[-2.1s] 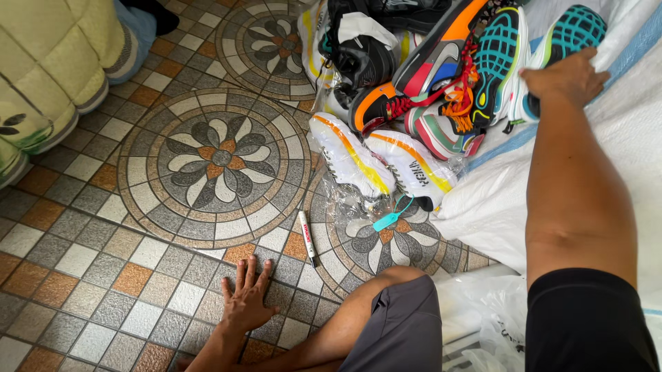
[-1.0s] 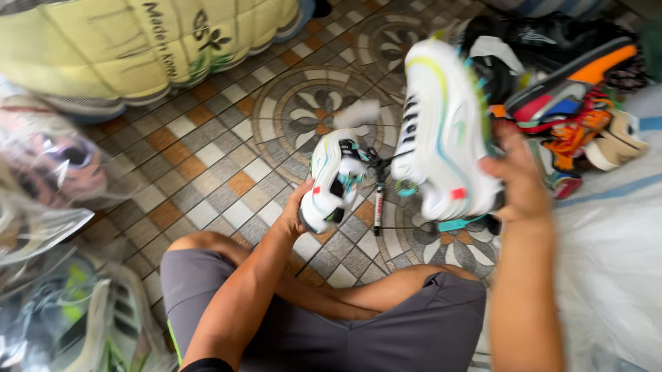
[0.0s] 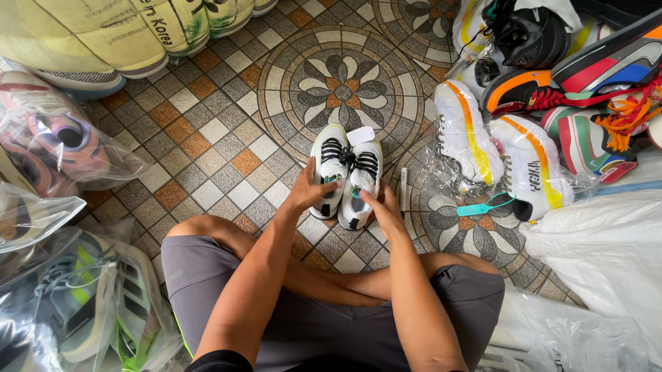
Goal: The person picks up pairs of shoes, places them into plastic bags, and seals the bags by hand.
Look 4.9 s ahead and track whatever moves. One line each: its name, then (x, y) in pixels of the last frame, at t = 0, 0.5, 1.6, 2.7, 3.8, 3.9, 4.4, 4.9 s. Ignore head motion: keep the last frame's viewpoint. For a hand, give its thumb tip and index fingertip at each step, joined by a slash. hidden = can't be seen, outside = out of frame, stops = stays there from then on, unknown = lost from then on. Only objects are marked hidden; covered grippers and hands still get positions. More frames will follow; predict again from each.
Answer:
pair of white sneakers with black laces: (345, 176) (346, 181) (336, 193) stops
left hand: (347, 182)/(316, 158) (326, 201)/(315, 161) (350, 209)/(352, 186) (363, 177)/(363, 177) (368, 180)/(368, 182) stops
right hand: (357, 188)/(381, 181) (351, 212)/(374, 188) (376, 167)/(376, 162) (386, 178)/(385, 170) (374, 180)/(374, 171) (377, 178)/(378, 170) (376, 179)/(376, 172) (374, 183)/(377, 160)

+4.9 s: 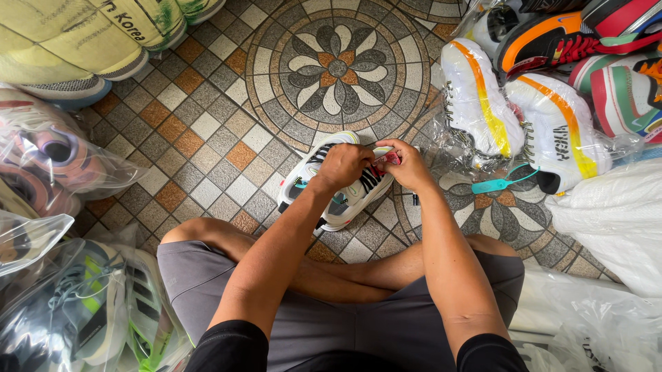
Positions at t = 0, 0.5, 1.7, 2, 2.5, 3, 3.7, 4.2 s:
pair of white sneakers with black laces: (335, 181) (340, 182) (343, 174) (345, 172) (360, 162) stops
left hand: (372, 163)/(369, 164) (374, 155)/(372, 152) (330, 191)/(310, 148) (330, 185)/(312, 144) (346, 174)/(326, 140) (339, 161)/(327, 127) (336, 160)/(336, 139) (335, 161)/(336, 143)
right hand: (373, 167)/(374, 141) (372, 159)/(404, 123) (369, 175)/(369, 149) (360, 206)/(383, 158) (381, 188)/(399, 147) (528, 256)/(523, 235) (581, 246)/(604, 235) outside/(600, 370)

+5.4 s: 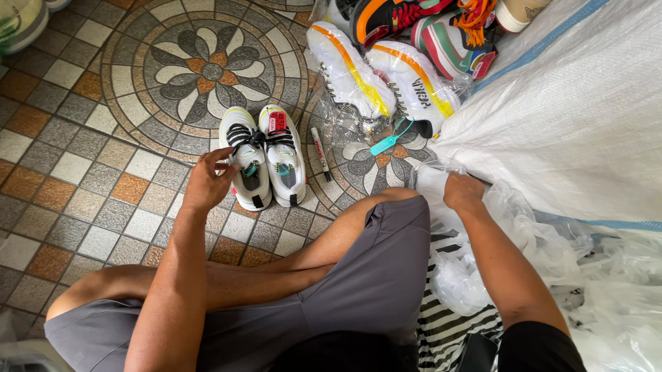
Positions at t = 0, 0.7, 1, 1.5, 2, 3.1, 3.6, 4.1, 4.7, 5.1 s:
clear plastic zip bag: hidden hidden hidden (438, 185) (440, 193) (467, 209) (485, 205) (551, 154) (286, 97) (251, 145)
left hand: (239, 167)/(233, 150) (241, 167)/(234, 150) (240, 167)/(234, 151) (239, 167)/(232, 150) (373, 179)/(385, 160) (447, 186)/(450, 188) (469, 221)/(468, 214) (462, 220)/(465, 195) (177, 23)/(271, 44) (214, 165)/(213, 169)
right hand: (451, 188)/(453, 184) (439, 184)/(438, 186) (435, 190)/(432, 184) (448, 177)/(451, 178) (454, 182)/(448, 176) (469, 203)/(465, 200) (514, 186)/(513, 183) outside (319, 150)/(314, 153) (249, 192)/(242, 192)

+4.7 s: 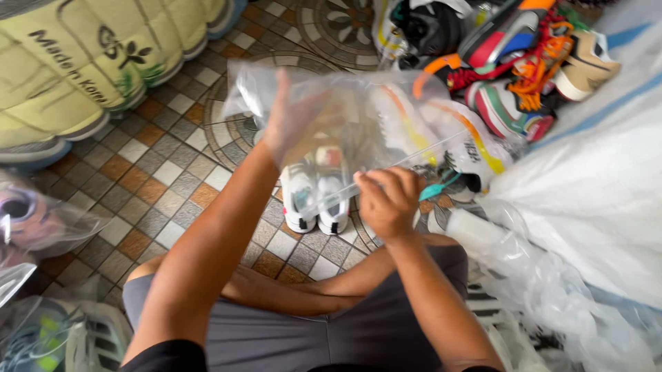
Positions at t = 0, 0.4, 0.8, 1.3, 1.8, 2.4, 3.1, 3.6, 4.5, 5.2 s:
clear plastic zip bag: (341, 129) (306, 169) (306, 171) (303, 175) (298, 171) (295, 168) (299, 168) (303, 175) (300, 171) (303, 166)
left hand: (270, 69)/(336, 89) (273, 182)/(271, 187) (269, 184)/(273, 183) (293, 189)/(290, 187) (296, 195)/(297, 197) (296, 191)/(295, 195) (313, 199)/(305, 207) (317, 212)/(316, 225) (281, 190)/(285, 190) (299, 199)/(300, 204)
right hand: (361, 175)/(357, 177) (297, 209)/(291, 207) (322, 200)/(316, 196) (304, 202)/(298, 195) (304, 205)/(298, 199) (300, 201)/(300, 201) (308, 200)/(309, 203) (318, 212)/(321, 226) (306, 222)/(310, 215) (317, 198)/(316, 197)

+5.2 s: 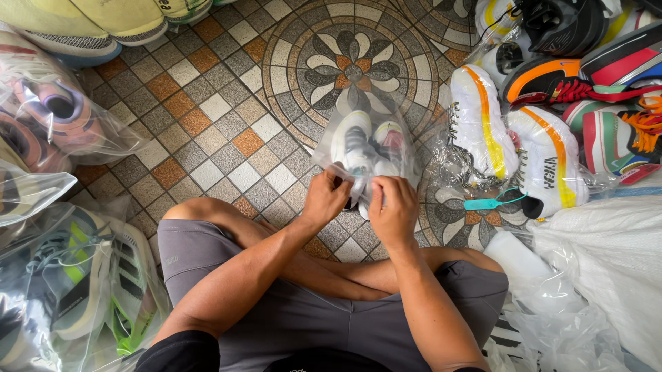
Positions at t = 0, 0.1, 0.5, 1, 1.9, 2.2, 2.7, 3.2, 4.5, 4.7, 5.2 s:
clear plastic zip bag: (367, 143) (366, 142) (371, 143) (373, 144) (364, 145) (358, 143) (305, 152) (295, 107) (345, 149) (343, 160) (352, 149)
left hand: (352, 176)/(350, 182) (350, 181)/(351, 185) (360, 178)/(347, 197) (361, 173)/(347, 182) (288, 130)/(289, 129) (307, 149)/(308, 140) (282, 127)/(282, 114) (307, 138)/(307, 136) (355, 180)/(350, 204) (383, 220)/(368, 240) (341, 189)/(353, 165)
right hand: (374, 182)/(373, 181) (381, 180)/(380, 178) (376, 181)/(368, 181) (387, 182)/(376, 182) (443, 166)/(447, 158) (425, 172)/(422, 165) (373, 182)/(379, 178) (360, 192)/(363, 184) (358, 176)/(369, 169) (365, 180)/(369, 180) (356, 183)/(362, 179)

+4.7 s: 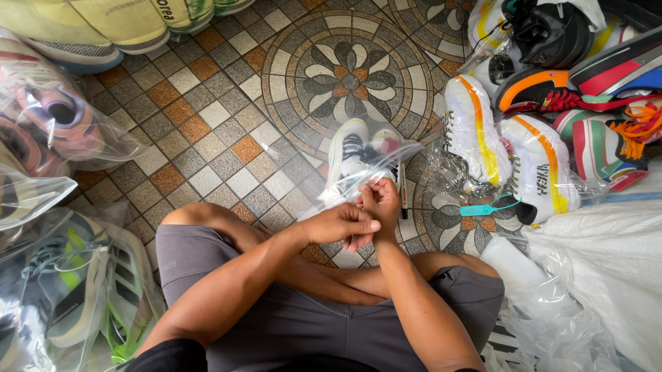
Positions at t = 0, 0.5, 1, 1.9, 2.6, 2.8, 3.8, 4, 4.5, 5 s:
pair of white sneakers with black laces: (364, 168) (364, 168) (364, 168) (356, 189) (340, 192) (336, 189) (336, 188) (336, 188) (336, 188) (344, 206)
clear plastic zip bag: (341, 165) (350, 154) (307, 121) (269, 126) (311, 104) (317, 97) (324, 98) (324, 99) (339, 102) (348, 131)
left hand: (381, 224)/(367, 244) (339, 193)/(351, 169) (257, 76)/(263, 82) (303, 133)/(303, 131) (337, 161)/(339, 157) (337, 165)/(338, 162) (276, 167)/(268, 145) (273, 161)/(263, 144) (297, 162)/(297, 157) (302, 178)/(302, 186)
right hand: (363, 185)/(367, 184) (354, 187)/(360, 184) (363, 194)/(369, 188) (346, 241)/(362, 224) (320, 244)/(335, 229) (312, 234)/(328, 219) (366, 147)/(367, 138) (372, 152)/(374, 140) (379, 174)/(377, 169) (383, 194)/(381, 186)

